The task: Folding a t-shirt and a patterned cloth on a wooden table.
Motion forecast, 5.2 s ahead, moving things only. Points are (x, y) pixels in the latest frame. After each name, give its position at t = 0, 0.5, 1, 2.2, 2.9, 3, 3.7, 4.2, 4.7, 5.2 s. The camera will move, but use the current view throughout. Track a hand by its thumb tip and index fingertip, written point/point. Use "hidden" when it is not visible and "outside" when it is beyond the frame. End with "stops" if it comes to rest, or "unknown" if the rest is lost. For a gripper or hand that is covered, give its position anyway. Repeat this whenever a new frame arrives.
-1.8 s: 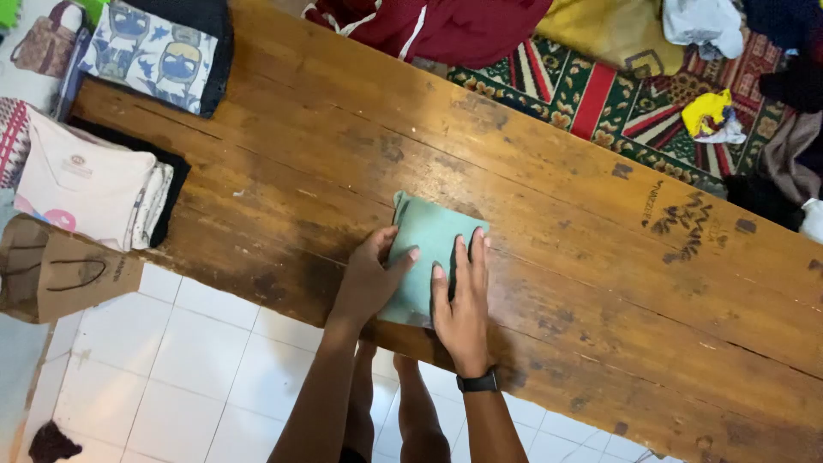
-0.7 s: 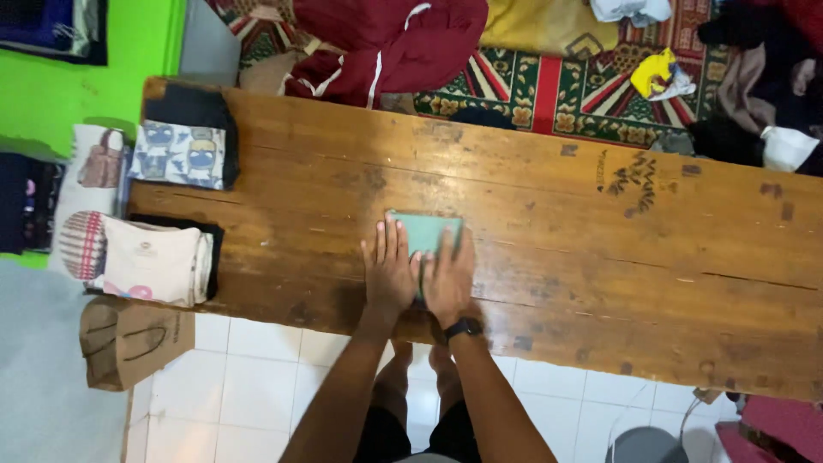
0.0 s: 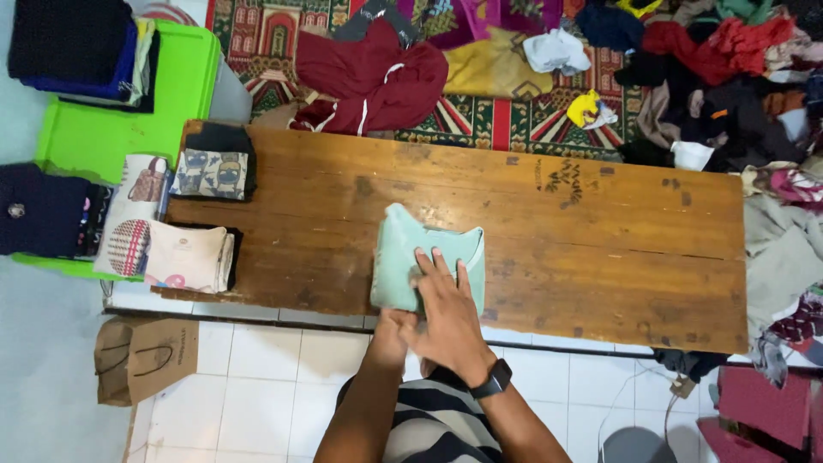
light green t-shirt: (428, 266) (431, 285) (400, 356) (110, 342) (65, 271) (60, 270) (58, 268) (41, 269) stops
left hand: (393, 279)/(407, 249) (392, 281)/(421, 254) (358, 376)/(365, 340) (102, 378)/(108, 361) (78, 298)/(93, 305) (71, 298)/(86, 303) (75, 296)/(79, 305) (49, 283)/(27, 291) (68, 284)/(49, 292) (92, 319)/(108, 326)
right hand: (413, 316)/(418, 289) (480, 280)/(516, 234) (439, 313)/(418, 313) (103, 307)/(110, 300) (36, 241)/(43, 235) (36, 237)/(44, 235) (28, 235)/(39, 235) (29, 273)/(12, 265) (34, 270)/(13, 264) (116, 217)/(126, 217)

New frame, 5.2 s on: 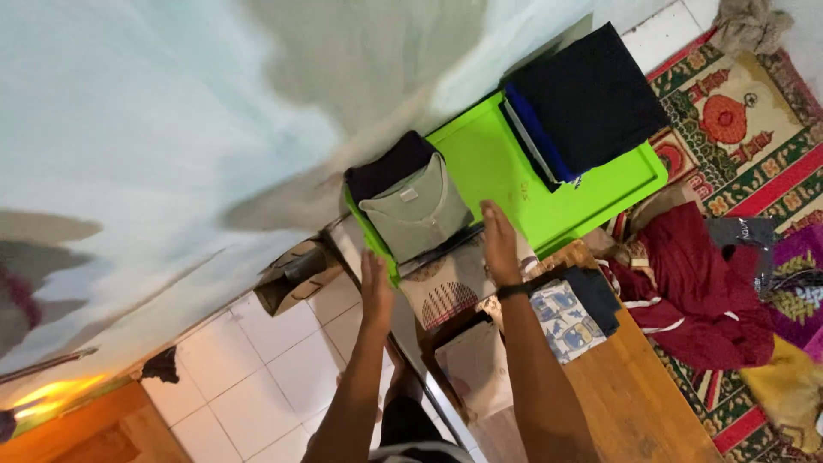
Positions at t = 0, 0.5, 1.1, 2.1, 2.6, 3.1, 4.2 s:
left hand: (377, 260)/(364, 248) (352, 369)/(356, 359) (394, 440)/(397, 427) outside outside outside outside
right hand: (485, 208)/(480, 199) (476, 345)/(474, 330) outside outside outside outside outside

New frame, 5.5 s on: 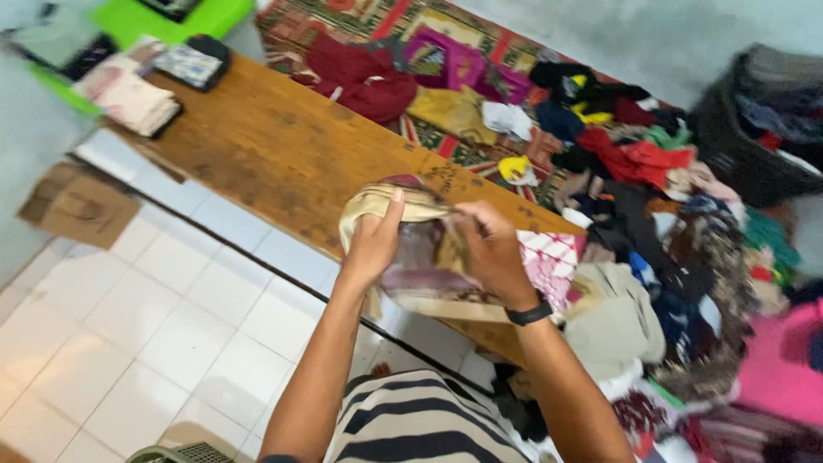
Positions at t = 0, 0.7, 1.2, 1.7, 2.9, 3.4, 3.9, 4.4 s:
floral patterned cloth with pink and beige border: (431, 251) (477, 216) (543, 229) (525, 224) (503, 258) (517, 275) (490, 180) (402, 54)
left hand: (396, 197)/(395, 235) (326, 159)/(256, 155) (524, 184)/(516, 151) (485, 185)/(479, 185) (446, 221)/(426, 222) (413, 225)/(413, 223) (276, 31)/(274, 39) outside
right hand: (455, 225)/(451, 215) (619, 159)/(614, 148) (592, 119)/(591, 105) (623, 115)/(618, 117) (513, 210)/(499, 206) (547, 263)/(539, 253) (659, 154)/(624, 148) outside

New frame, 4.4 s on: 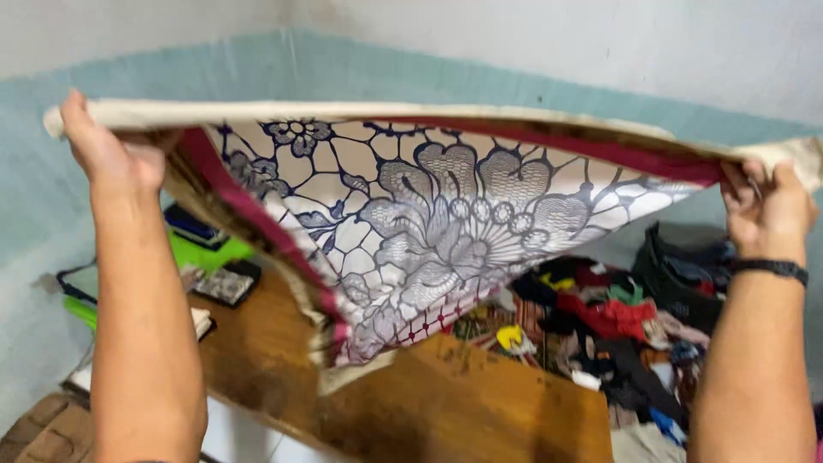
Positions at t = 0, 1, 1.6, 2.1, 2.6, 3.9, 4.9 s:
floral patterned cloth with pink and beige border: (418, 219) (429, 280) (455, 353) (455, 381) (469, 370) (461, 340) (468, 349)
left hand: (74, 101)/(113, 88) (122, 207)/(132, 212) (165, 360)/(169, 370) (126, 441)/(130, 438) (396, 352)/(393, 352) (471, 390)/(473, 377) (468, 387)/(469, 384)
right hand: (790, 163)/(767, 158) (769, 309)/(761, 310) outside outside (581, 406)/(588, 412) (476, 393)/(474, 378) (460, 410)/(477, 381)

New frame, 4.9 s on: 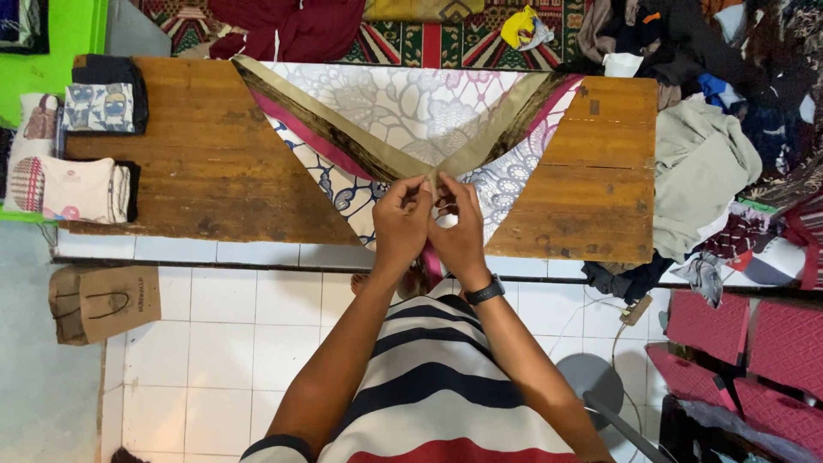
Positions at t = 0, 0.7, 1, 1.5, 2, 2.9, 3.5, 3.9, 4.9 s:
floral patterned cloth with pink and beige border: (418, 139) (410, 152) (411, 161) (392, 147) outside outside (421, 170) (428, 198) outside
left hand: (428, 186)/(430, 180) (419, 195)/(418, 186) (392, 187)/(395, 179) (215, 80)/(222, 75) outside outside (295, 286)/(286, 286) (298, 336)/(283, 335) outside
right hand: (426, 211)/(438, 174) (420, 211)/(438, 186) (459, 220)/(457, 205) (524, 204)/(517, 193) outside outside (560, 235)/(551, 246) (565, 282)/(558, 292) outside

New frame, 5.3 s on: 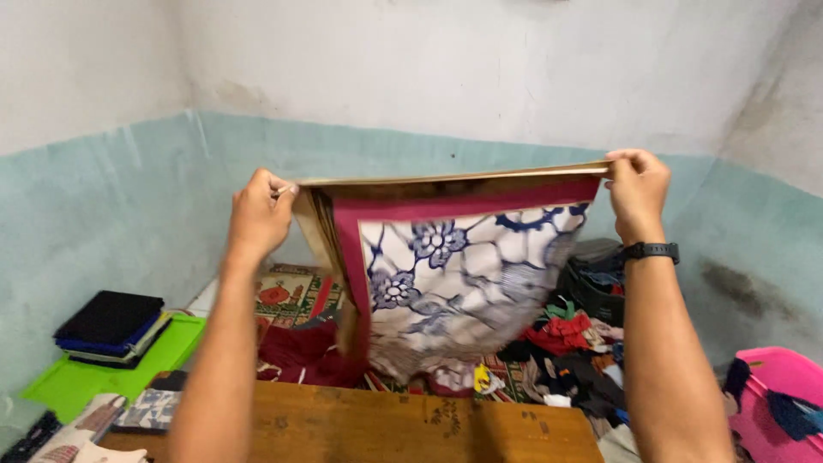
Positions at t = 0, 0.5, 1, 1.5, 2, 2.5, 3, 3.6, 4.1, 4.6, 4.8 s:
floral patterned cloth with pink and beige border: (450, 273) (445, 307) (436, 283) (446, 330) (452, 418) (494, 451) (498, 416) (494, 455) (505, 457) (462, 415) (467, 412)
left hand: (294, 187)/(282, 190) (307, 195)/(302, 203) (294, 153)/(285, 160) (248, 344)/(238, 342) outside outside outside outside/(406, 456) outside (384, 443)/(380, 446) (384, 424)/(380, 420)
right hand: (616, 160)/(606, 156) (600, 160)/(591, 165) (587, 147)/(590, 142) (698, 291)/(701, 294) (642, 452)/(638, 450) outside outside outside unknown

